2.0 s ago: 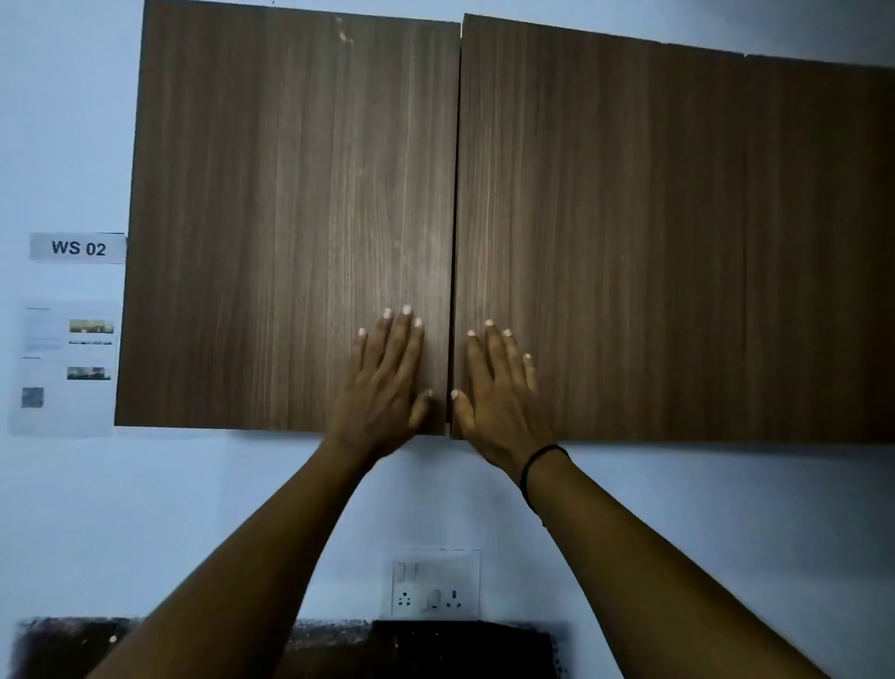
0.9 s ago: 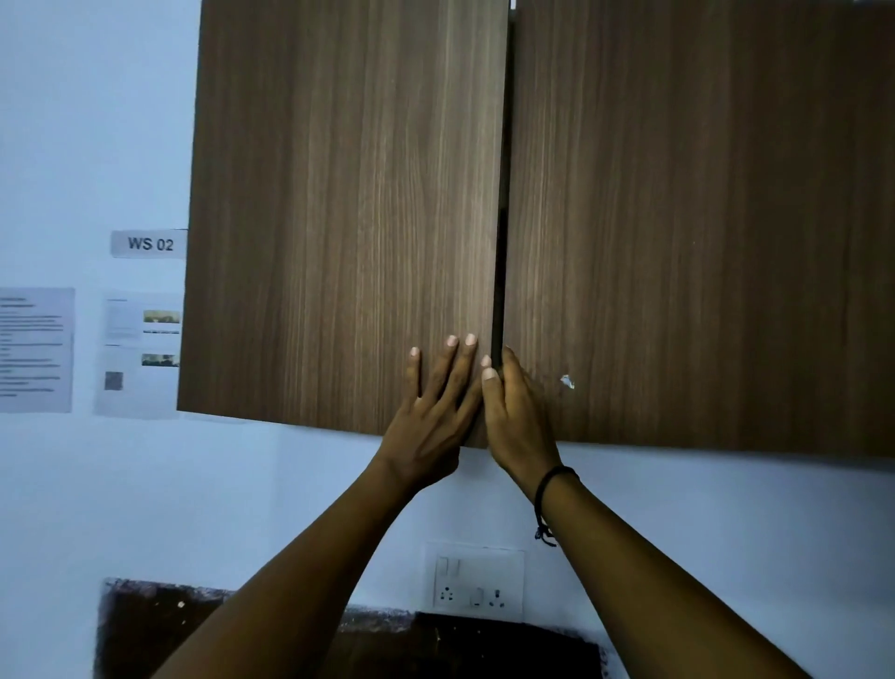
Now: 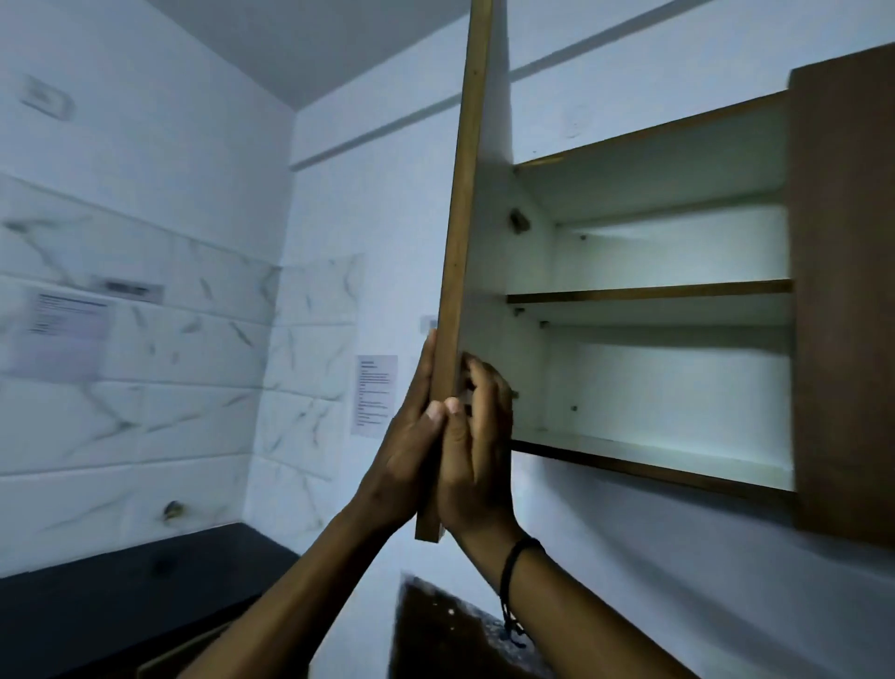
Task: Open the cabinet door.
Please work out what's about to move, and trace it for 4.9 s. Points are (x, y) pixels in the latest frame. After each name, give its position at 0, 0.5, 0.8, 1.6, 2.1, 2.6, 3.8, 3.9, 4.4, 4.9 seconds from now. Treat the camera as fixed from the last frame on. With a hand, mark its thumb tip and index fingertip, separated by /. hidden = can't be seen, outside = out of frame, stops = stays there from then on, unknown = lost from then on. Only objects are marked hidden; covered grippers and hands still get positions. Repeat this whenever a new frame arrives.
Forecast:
wooden cabinet door: (478, 266) (397, 276) (394, 276) (518, 325) stops
wooden cabinet door: (846, 294) (846, 294) (846, 294) (846, 294) (846, 294) outside hidden hidden hidden hidden
left hand: (445, 399)/(444, 337) (275, 372)/(285, 337) (266, 369)/(273, 338) (559, 378)/(569, 361) (833, 424)/(795, 386) (793, 417)/(814, 416) unknown
right hand: (457, 400)/(462, 361) (282, 409)/(296, 355) (275, 411)/(290, 359) (574, 424)/(572, 376) (839, 467)/(848, 423) (851, 477)/(864, 436) unknown

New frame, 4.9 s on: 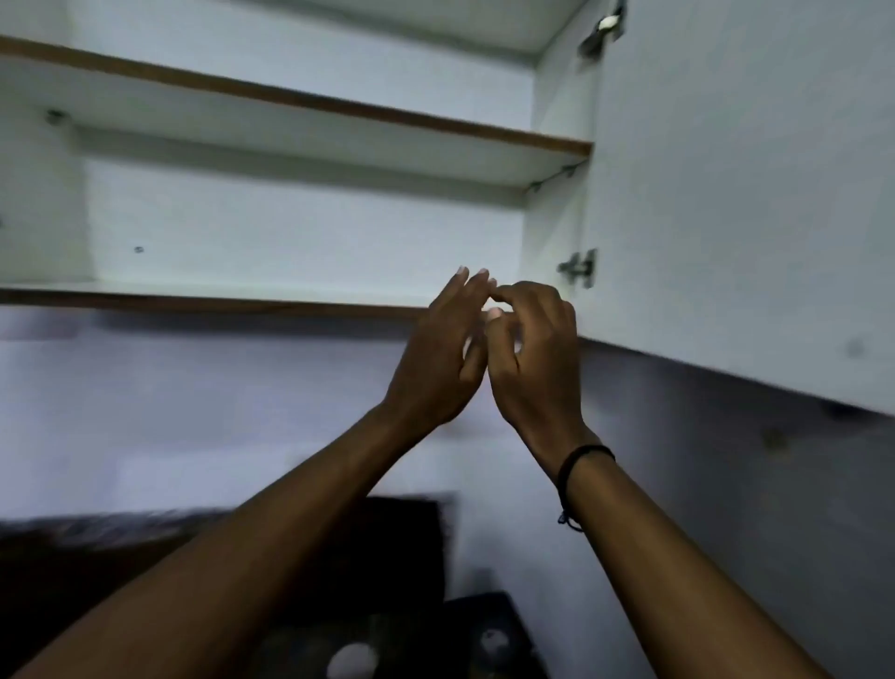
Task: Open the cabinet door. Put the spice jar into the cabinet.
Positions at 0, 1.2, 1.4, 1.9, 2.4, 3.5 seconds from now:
grey-lidded jar of yellow-brown masala: hidden outside outside outside outside (26, 588)
left hand: (477, 328)/(483, 283) outside outside outside outside (24, 539)/(47, 530)
right hand: (501, 313)/(490, 298) outside outside outside outside (69, 534)/(88, 523)

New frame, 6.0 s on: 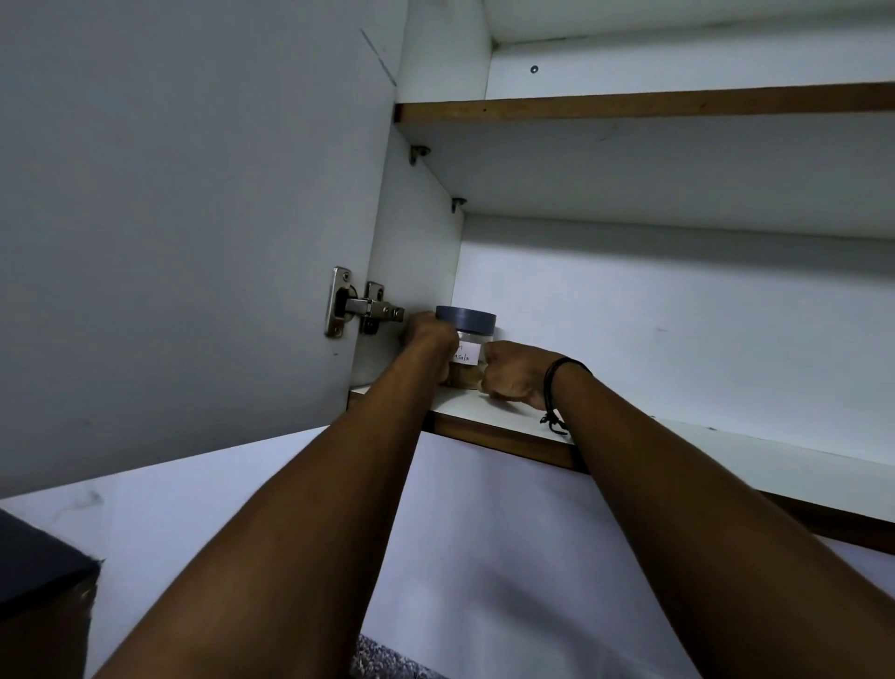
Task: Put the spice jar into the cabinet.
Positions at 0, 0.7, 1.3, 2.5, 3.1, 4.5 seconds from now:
left hand: (442, 336)/(455, 332) (490, 401)/(512, 388) outside outside outside (626, 349)/(620, 353)
right hand: (484, 387)/(475, 379) (519, 424)/(511, 389) outside unknown

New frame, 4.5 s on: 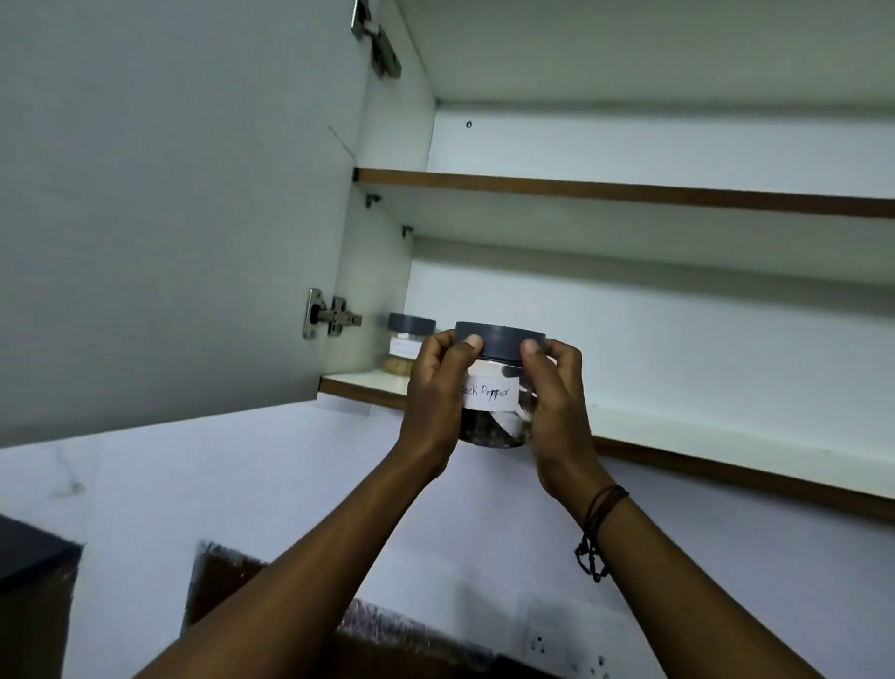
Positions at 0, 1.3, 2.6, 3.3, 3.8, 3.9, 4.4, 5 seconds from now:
grey-lidded jar of black pepper: (495, 385) (458, 352) hidden hidden hidden hidden hidden (449, 348)
left hand: (477, 342)/(482, 345) (436, 347)/(441, 345) outside outside outside outside outside (463, 653)/(458, 651)
right hand: (526, 344)/(523, 344) (468, 369)/(462, 362) outside outside outside outside outside outside/(498, 623)

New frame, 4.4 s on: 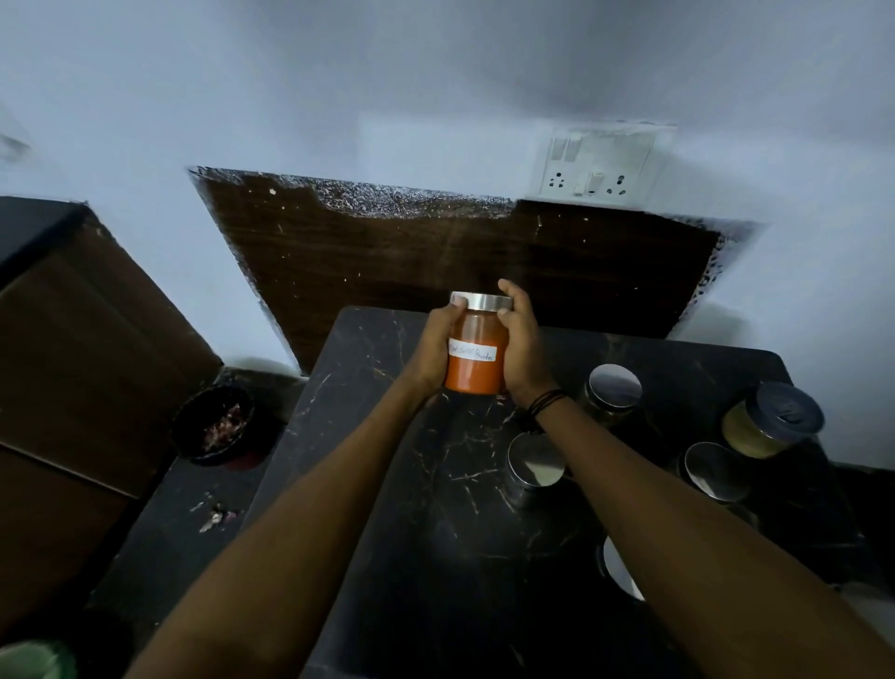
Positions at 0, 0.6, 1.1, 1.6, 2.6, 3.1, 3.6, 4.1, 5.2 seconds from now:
steel-lidded jar of red chilli powder: (477, 343) (494, 197) outside outside outside outside stops
steel-lidded jar of black peppercorns: (533, 470) (533, 470) (533, 470) (533, 470) (533, 470) (533, 470) (533, 470) (535, 464) (528, 417)
left hand: (465, 305)/(479, 309) (482, 123)/(477, 150) unknown
right hand: (502, 316)/(500, 284) (520, 146)/(524, 100) unknown

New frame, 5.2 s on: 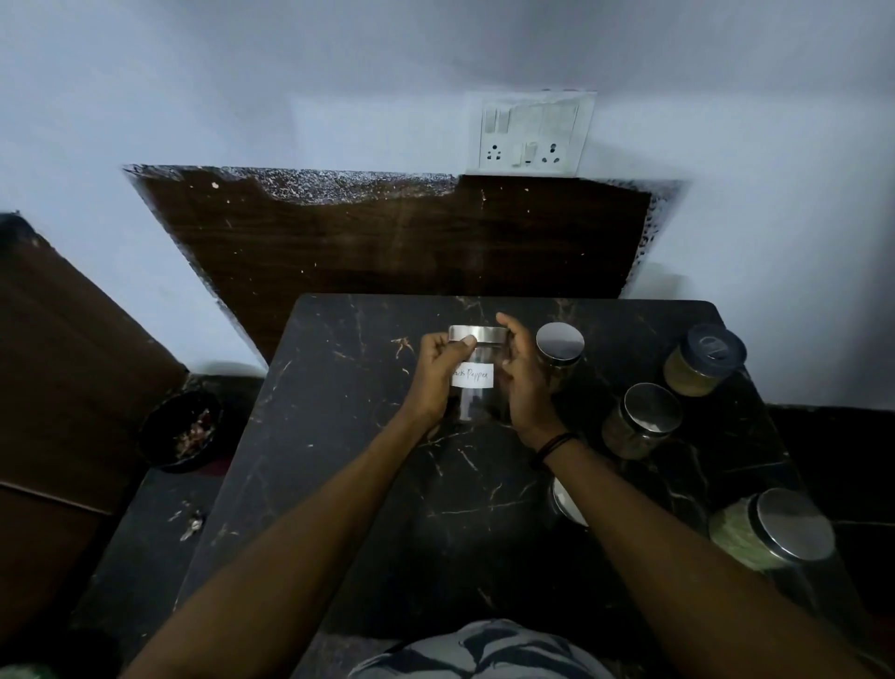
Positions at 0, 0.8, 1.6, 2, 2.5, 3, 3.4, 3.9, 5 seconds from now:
steel-lidded jar of black peppercorns: (475, 374) (507, 14) outside outside outside outside outside hidden hidden
steel-lidded jar of dark brown spice: (565, 503) (565, 503) (565, 503) (565, 503) (565, 503) (565, 503) (565, 503) (565, 503) (584, 485)
left hand: (468, 342)/(461, 343) outside outside outside outside outside outside (555, 360)/(567, 372) (550, 437)/(559, 456)
right hand: (501, 355)/(500, 319) (546, 1)/outside outside outside outside outside outside (551, 378)/(555, 362) (592, 491)/(631, 441)

